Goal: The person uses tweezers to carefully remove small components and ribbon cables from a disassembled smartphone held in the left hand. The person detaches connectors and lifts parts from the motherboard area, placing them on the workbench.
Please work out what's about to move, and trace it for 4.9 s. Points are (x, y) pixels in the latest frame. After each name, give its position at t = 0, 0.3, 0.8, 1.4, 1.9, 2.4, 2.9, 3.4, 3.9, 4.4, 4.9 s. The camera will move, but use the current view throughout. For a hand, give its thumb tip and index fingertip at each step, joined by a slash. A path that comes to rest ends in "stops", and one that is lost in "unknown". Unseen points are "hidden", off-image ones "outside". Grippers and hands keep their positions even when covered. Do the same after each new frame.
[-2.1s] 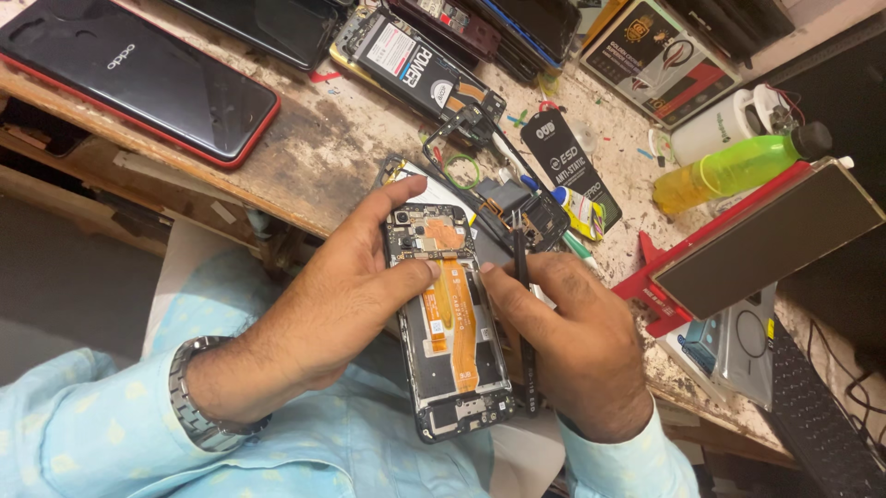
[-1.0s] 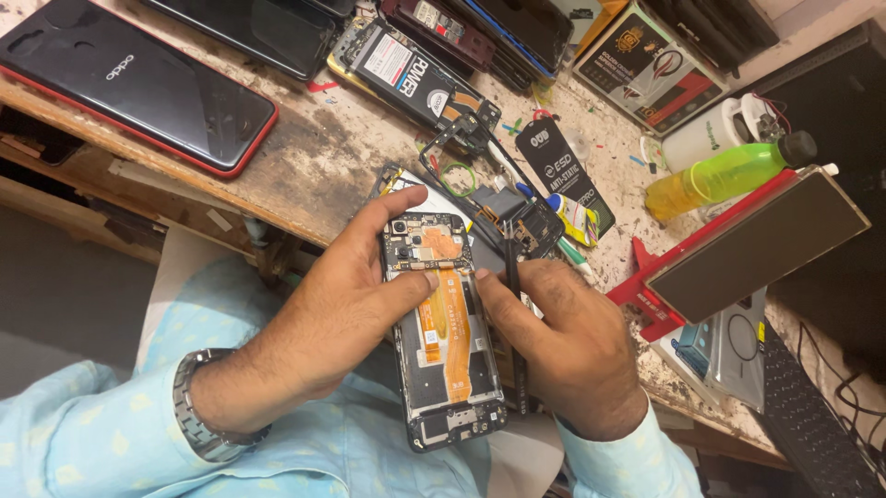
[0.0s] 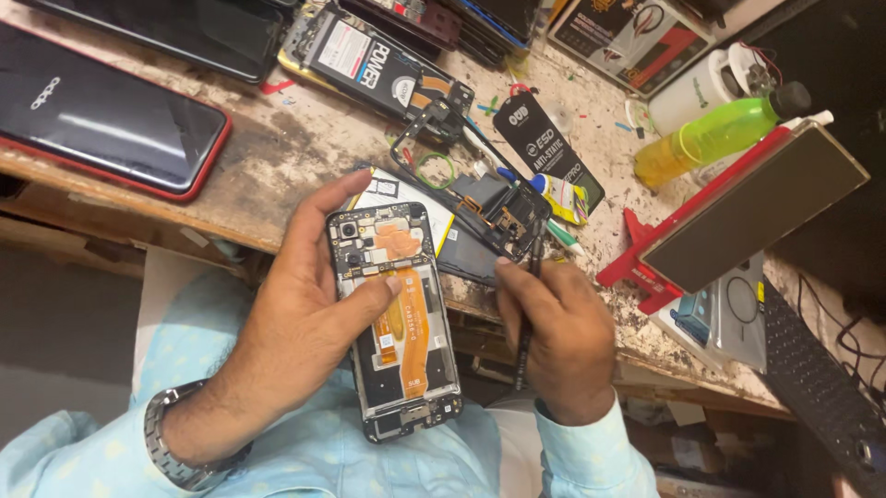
disassembled smartphone with orange ribbon cables: (395, 322) (392, 326) (391, 326) (414, 351) (421, 363) (424, 356) (427, 363) stops
black tweezers: (529, 304) (512, 302) (517, 304) (492, 360) (474, 362) (506, 368) (491, 363) (500, 365) (489, 371) stops
left hand: (391, 282)/(368, 177) (390, 288)/(366, 181) (390, 293)/(367, 183) (424, 335)/(422, 219) (417, 352)/(436, 234) (418, 347)/(437, 231) (416, 351)/(445, 243) (427, 350)/(450, 245) stops
right hand: (503, 286)/(506, 264) (488, 289)/(487, 263) (491, 290)/(491, 260) (440, 337)/(457, 325) (425, 348)/(445, 333) (447, 337)/(482, 339) (449, 336)/(471, 336) (456, 338)/(482, 344) (455, 349)/(469, 341) (452, 338)/(474, 350) (451, 354)/(472, 352)

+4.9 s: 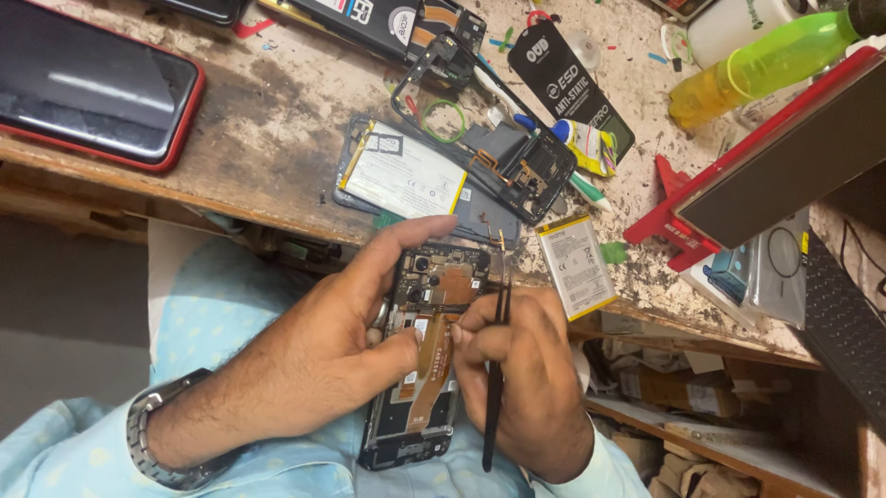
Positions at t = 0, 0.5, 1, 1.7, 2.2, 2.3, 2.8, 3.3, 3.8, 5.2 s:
disassembled smartphone with orange ribbon cables: (425, 357) (408, 350) (409, 350) (412, 353) (413, 351) (415, 350) (419, 356) (423, 362) (416, 359) (422, 353)
black tweezers: (496, 362) (559, 378) (533, 382) (522, 391) (531, 363) (532, 364) (536, 360) (533, 354) (571, 363) (560, 350)
left hand: (415, 339)/(448, 222) (430, 292)/(411, 235) (422, 312)/(414, 235) (422, 320)/(416, 240) (420, 318)/(419, 236) (422, 318)/(421, 236) (435, 334)/(431, 242) (435, 344)/(442, 247) (427, 335)/(431, 249) (441, 334)/(441, 248)
right hand: (452, 337)/(474, 339) (552, 352)/(525, 314) (490, 355)/(501, 329) (480, 356)/(498, 345) (495, 350)/(505, 333) (497, 351)/(508, 334) (508, 361)/(514, 338) (518, 361)/(519, 341) (554, 371)/(554, 339) (534, 343)/(513, 328)

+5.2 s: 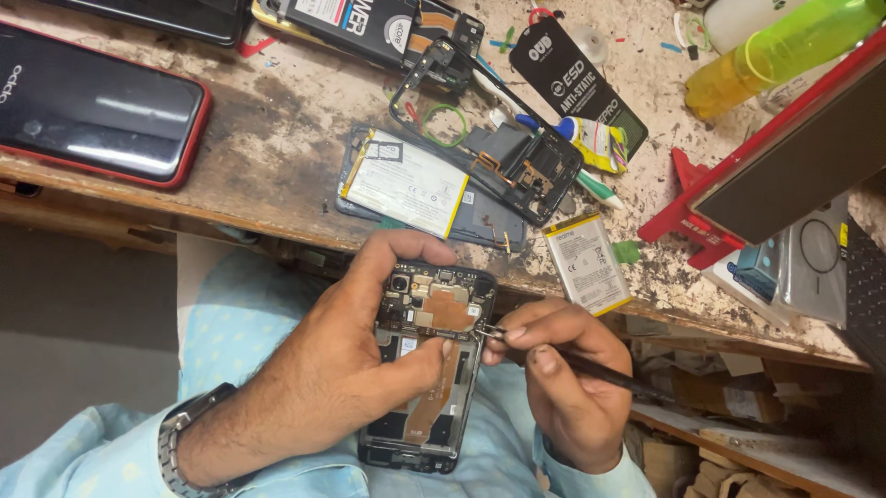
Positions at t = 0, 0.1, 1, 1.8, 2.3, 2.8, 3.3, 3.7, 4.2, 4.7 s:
disassembled smartphone with orange ribbon cables: (426, 367) (429, 366) (429, 370) (424, 362) (422, 361) (415, 360) stops
black tweezers: (570, 362) (572, 364) (571, 348) (574, 367) (572, 369) (564, 366) (547, 391) (550, 387) (559, 366) (559, 370)
left hand: (445, 347)/(445, 260) (445, 351)/(446, 261) (444, 353)/(450, 263) (430, 339)/(437, 257) (426, 338)/(434, 255) (428, 336)/(429, 249) (427, 328)/(422, 245) (422, 326)/(415, 246) (422, 327)/(412, 242) (424, 326)/(411, 239)
right hand: (543, 355)/(522, 340) (542, 359)/(523, 342) (549, 342)/(527, 338) (556, 357)/(533, 334) (518, 349)/(528, 319) (505, 354)/(519, 322) (488, 394)/(502, 338) (494, 397)/(502, 334) (516, 386)/(514, 318) (508, 371)/(512, 320)

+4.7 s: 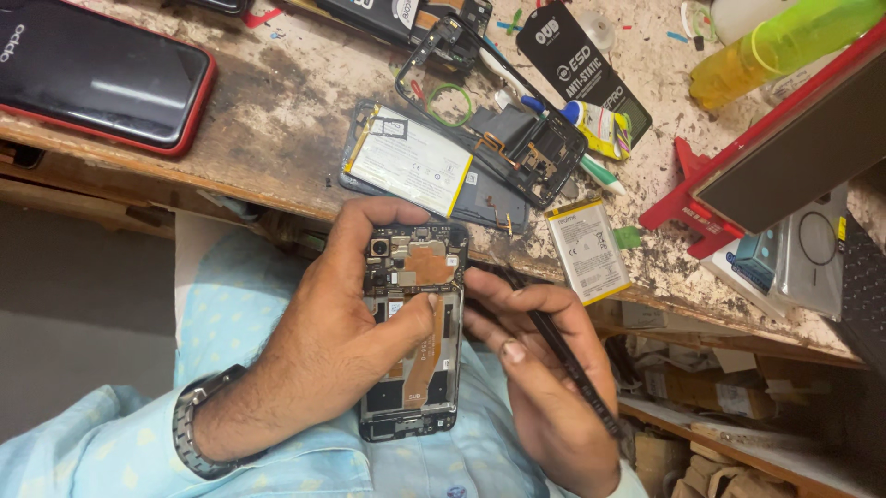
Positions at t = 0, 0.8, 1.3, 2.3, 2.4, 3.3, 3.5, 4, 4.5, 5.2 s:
disassembled smartphone with orange ribbon cables: (413, 332) (407, 337) (407, 342) (409, 346) stops
black tweezers: (559, 349) (528, 342) (512, 345) (529, 347) (534, 345) (534, 329) (541, 318) (530, 328) (536, 321) (513, 328)
left hand: (425, 303)/(413, 216) (421, 307)/(416, 217) (421, 313)/(422, 225) (425, 315)/(431, 225) (425, 318)/(429, 227) (441, 326)/(444, 237) (441, 325)/(445, 234) (433, 328)/(438, 233) stops
right hand: (508, 349)/(513, 298) (482, 306)/(489, 289) (464, 307)/(475, 298) (472, 321)/(480, 313) (476, 326)/(488, 318) (477, 284)/(485, 270) (470, 279)/(481, 264) (467, 294)/(478, 268) (470, 282)/(482, 265) (468, 279)/(476, 263)

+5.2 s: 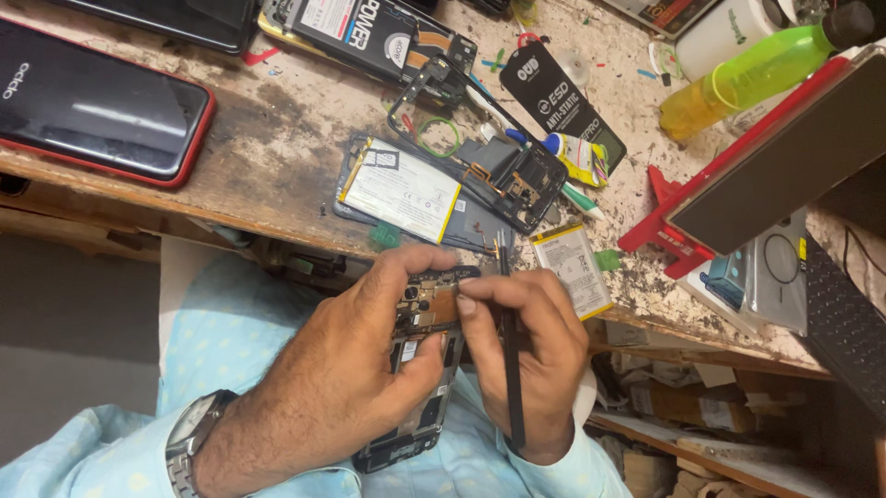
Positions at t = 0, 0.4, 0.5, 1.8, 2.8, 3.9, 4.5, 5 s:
disassembled smartphone with orange ribbon cables: (415, 368) (416, 361) (415, 359) (423, 358) (420, 369) (415, 365) (437, 282) (448, 222)
black tweezers: (509, 346) (527, 353) (544, 363) (541, 390) (534, 388) (522, 397) (541, 277) (554, 196)
left hand: (438, 345)/(438, 254) (432, 334)/(428, 252) (430, 332)/(426, 246) (435, 325)/(426, 243) (435, 342)/(436, 249) (427, 336)/(425, 275) (459, 244)/(453, 173) (484, 191)/(506, 86)
right hand: (466, 299)/(474, 285) (490, 323)/(494, 313) (506, 340)/(512, 333) (500, 366)/(510, 338) (494, 357)/(505, 342) (490, 382)/(489, 354) (489, 267)/(512, 230) (519, 202)/(532, 161)

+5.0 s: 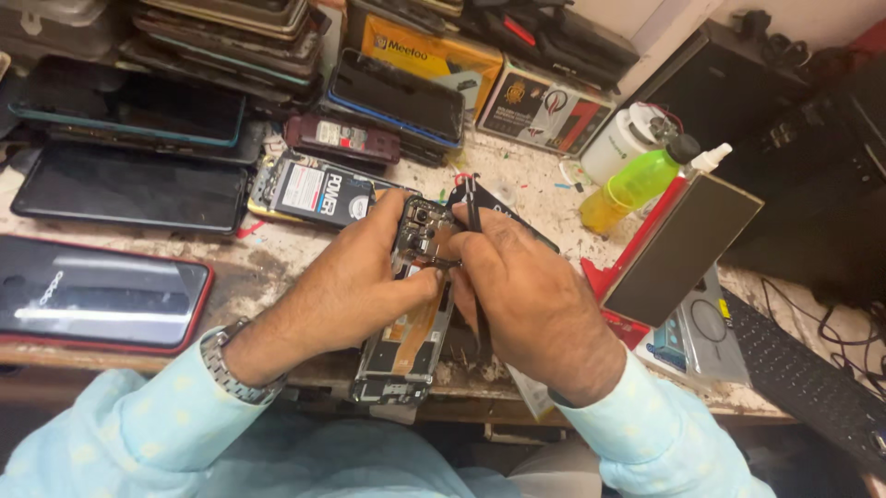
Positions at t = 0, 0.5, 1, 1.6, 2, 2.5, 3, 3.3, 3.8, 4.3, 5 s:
disassembled smartphone with orange ribbon cables: (410, 300) (419, 298) (423, 297) (426, 294) (426, 294) (425, 296) (407, 305) (398, 316) (404, 323) (401, 319) (420, 301)
black tweezers: (479, 266) (481, 275) (481, 273) (485, 273) (480, 278) (485, 281) (476, 264) (465, 274) (466, 284) (469, 284) (519, 384)
left hand: (432, 273)/(434, 204) (440, 265)/(438, 213) (424, 264)/(440, 220) (426, 268)/(440, 219) (426, 269)/(440, 212) (427, 269)/(444, 205) (357, 173)/(436, 210) (338, 192)/(418, 201) (361, 215)/(425, 207) (356, 222)/(414, 206) (365, 234)/(399, 197)
right hand: (458, 276)/(456, 244) (461, 275)/(460, 241) (463, 271)/(463, 241) (462, 269)/(469, 248) (466, 277)/(465, 250) (467, 278)/(465, 251) (441, 261)/(445, 246) (429, 264)/(435, 253) (430, 266)/(439, 261) (427, 270)/(448, 260) (454, 352)/(460, 320)

